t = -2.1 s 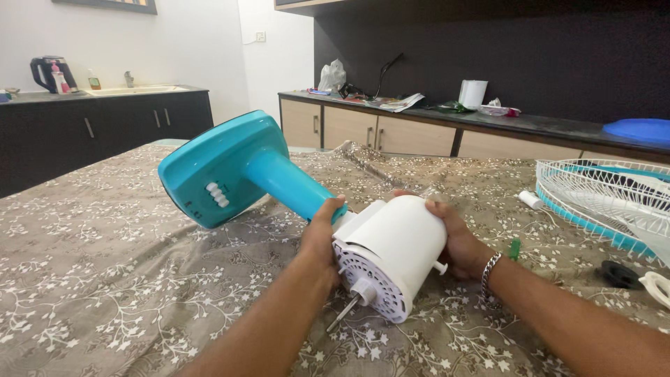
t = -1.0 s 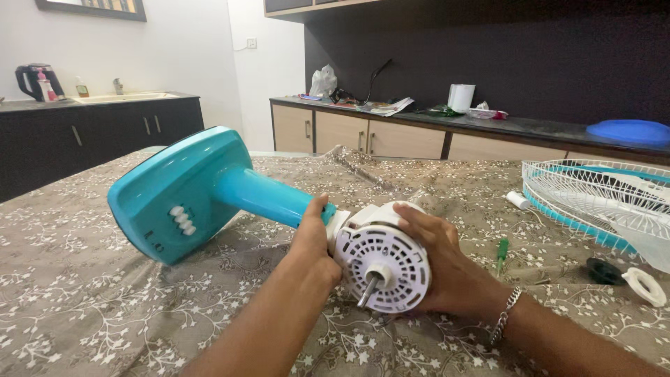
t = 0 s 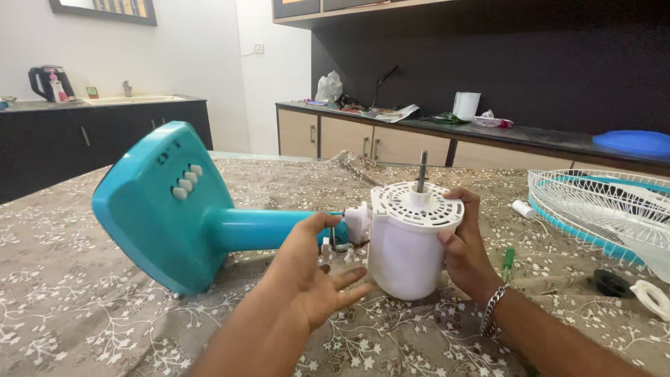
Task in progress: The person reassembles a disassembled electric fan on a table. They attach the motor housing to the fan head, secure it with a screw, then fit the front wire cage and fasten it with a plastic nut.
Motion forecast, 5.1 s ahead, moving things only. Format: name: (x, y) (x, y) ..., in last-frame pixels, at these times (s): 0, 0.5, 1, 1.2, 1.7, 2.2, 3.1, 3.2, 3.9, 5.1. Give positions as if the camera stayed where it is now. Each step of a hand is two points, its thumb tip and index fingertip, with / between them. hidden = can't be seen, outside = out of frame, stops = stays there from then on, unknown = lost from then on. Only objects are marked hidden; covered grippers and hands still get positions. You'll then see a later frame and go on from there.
teal table fan body with white motor housing: (267, 229) (252, 233) (224, 218) (217, 221) (297, 233) (296, 241) (232, 233) (233, 234) (228, 228) (244, 230)
left hand: (336, 219)/(325, 242) (399, 243)/(375, 180) (385, 239)/(373, 194) (380, 238)/(370, 203) (374, 238)/(374, 194) (382, 240)/(355, 199) (383, 252)/(359, 204) (383, 249)/(361, 201) (381, 247)/(376, 217) (423, 266)/(406, 183)
right hand: (439, 234)/(447, 195) (422, 241)/(446, 199) (414, 241)/(448, 193) (409, 242)/(453, 187) (409, 256)/(461, 182) (415, 253)/(458, 186) (415, 264)/(469, 184) (415, 266)/(471, 182) (419, 270)/(445, 187) (413, 259)/(443, 201)

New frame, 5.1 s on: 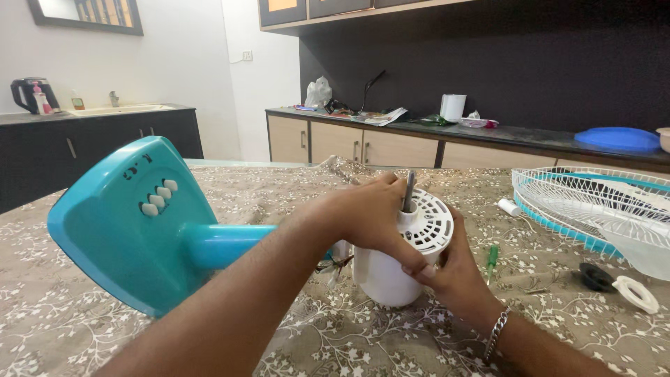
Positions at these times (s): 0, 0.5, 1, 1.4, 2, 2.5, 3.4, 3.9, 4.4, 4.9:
teal table fan body with white motor housing: (234, 243) (237, 250) (234, 253) (232, 252) (230, 251) (234, 247) (283, 232) (224, 243) (223, 246) (219, 248)
left hand: (413, 273)/(396, 191) (413, 282)/(408, 188) (399, 276)/(398, 188) (395, 267)/(396, 187) (406, 271)/(375, 182) (378, 265)/(355, 194) (383, 198)/(364, 150) (384, 230)/(363, 187) (381, 227)/(354, 191) (409, 239)/(381, 179)
right hand: (404, 267)/(432, 207) (401, 279)/(431, 207) (397, 278)/(422, 202) (390, 274)/(412, 213) (407, 242)/(413, 209) (405, 257)/(437, 204) (401, 224)/(440, 158) (403, 265)/(433, 197) (390, 275)/(436, 197) (388, 280)/(424, 216)

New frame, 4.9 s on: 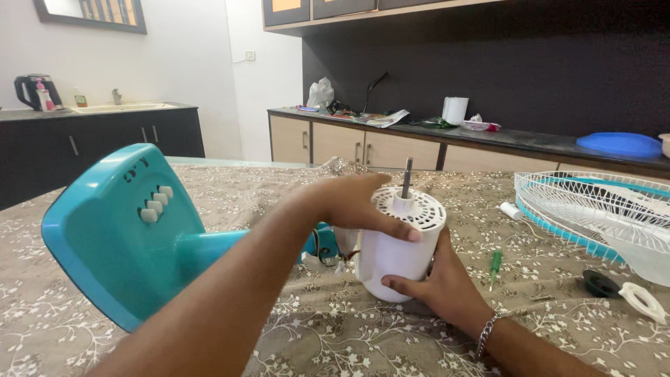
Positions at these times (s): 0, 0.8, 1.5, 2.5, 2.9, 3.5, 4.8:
teal table fan body with white motor housing: (220, 246) (242, 257) (237, 254) (224, 255) (226, 261) (223, 261) (244, 261)
left hand: (409, 241)/(382, 181) (422, 245)/(395, 180) (421, 246)/(380, 177) (376, 258)/(372, 207) (375, 268)/(368, 202) (378, 260)/(368, 203) (415, 265)/(398, 179)
right hand: (387, 282)/(424, 218) (388, 281)/(423, 220) (386, 277)/(423, 223) (389, 284)/(431, 215) (390, 290)/(438, 220) (388, 290)/(431, 217) (391, 285)/(423, 221)

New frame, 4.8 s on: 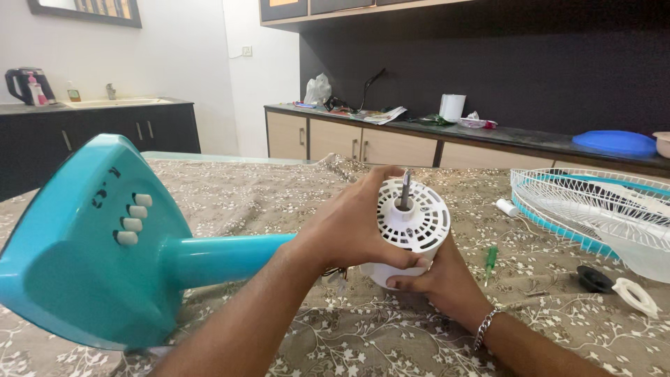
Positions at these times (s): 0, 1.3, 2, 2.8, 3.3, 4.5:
teal table fan body with white motor housing: (236, 259) (234, 248) (251, 220) (251, 231) (252, 226) (251, 222)
left hand: (413, 262)/(395, 173) (277, 224)/(295, 239) (292, 205)/(304, 219) (286, 213)/(300, 225) (283, 209)/(298, 223) (284, 209)/(306, 225)
right hand: (388, 282)/(420, 217) (389, 285)/(424, 215) (384, 277)/(433, 215) (389, 280)/(428, 215) (390, 273)/(434, 207) (402, 272)/(408, 209)

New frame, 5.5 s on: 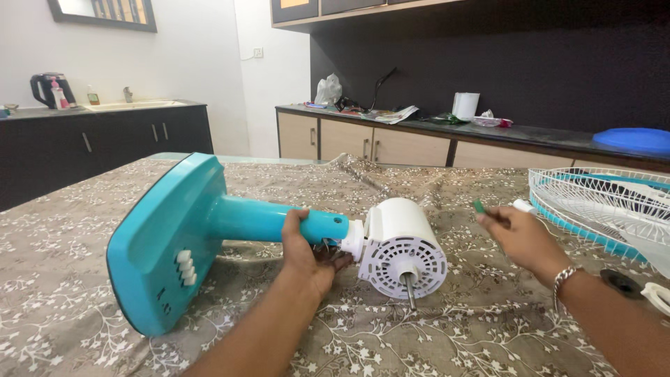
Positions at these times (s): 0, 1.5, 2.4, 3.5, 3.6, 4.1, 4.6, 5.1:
green-handled screwdriver: (484, 212) (348, 191) (347, 193) (341, 191) (341, 191) (338, 194) (343, 194) (387, 166)
left hand: (305, 211)/(324, 219) (318, 217)/(327, 222) stops
right hand: (480, 220)/(482, 224) (356, 184)/(348, 182) (351, 186)/(339, 162) (343, 198)/(337, 163) (348, 197)/(333, 160) (347, 201)/(329, 165) (344, 199)/(339, 168) (381, 164)/(397, 130)

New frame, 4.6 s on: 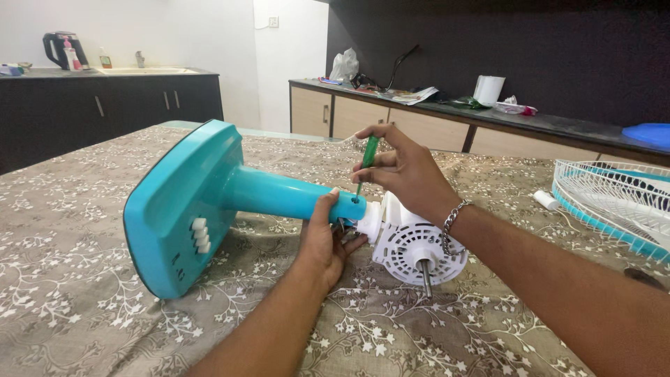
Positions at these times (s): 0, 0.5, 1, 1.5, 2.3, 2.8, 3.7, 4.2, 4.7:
teal table fan body with white motor housing: (281, 196) (281, 195) (282, 195) (324, 197) (282, 194) (285, 194) (278, 196) (288, 197) (274, 182)
green-handled screwdriver: (365, 165) (414, 140) (545, 226) (526, 236) (557, 258) stops
left hand: (334, 193)/(336, 196) (332, 192)/(334, 198) (323, 191)/(325, 207) (307, 171)/(307, 174) (166, 73)/(193, 91) (221, 125)/(233, 128) (360, 261)/(401, 191) (382, 271)/(407, 205) (390, 234)/(398, 158)
right hand: (364, 173)/(360, 140) (406, 138)/(425, 103) (526, 235)/(527, 233) (513, 244)/(525, 247) (419, 248)/(404, 272) (413, 248)/(410, 267) (464, 258)/(473, 279) (434, 267)/(451, 232) (428, 261)/(467, 192)

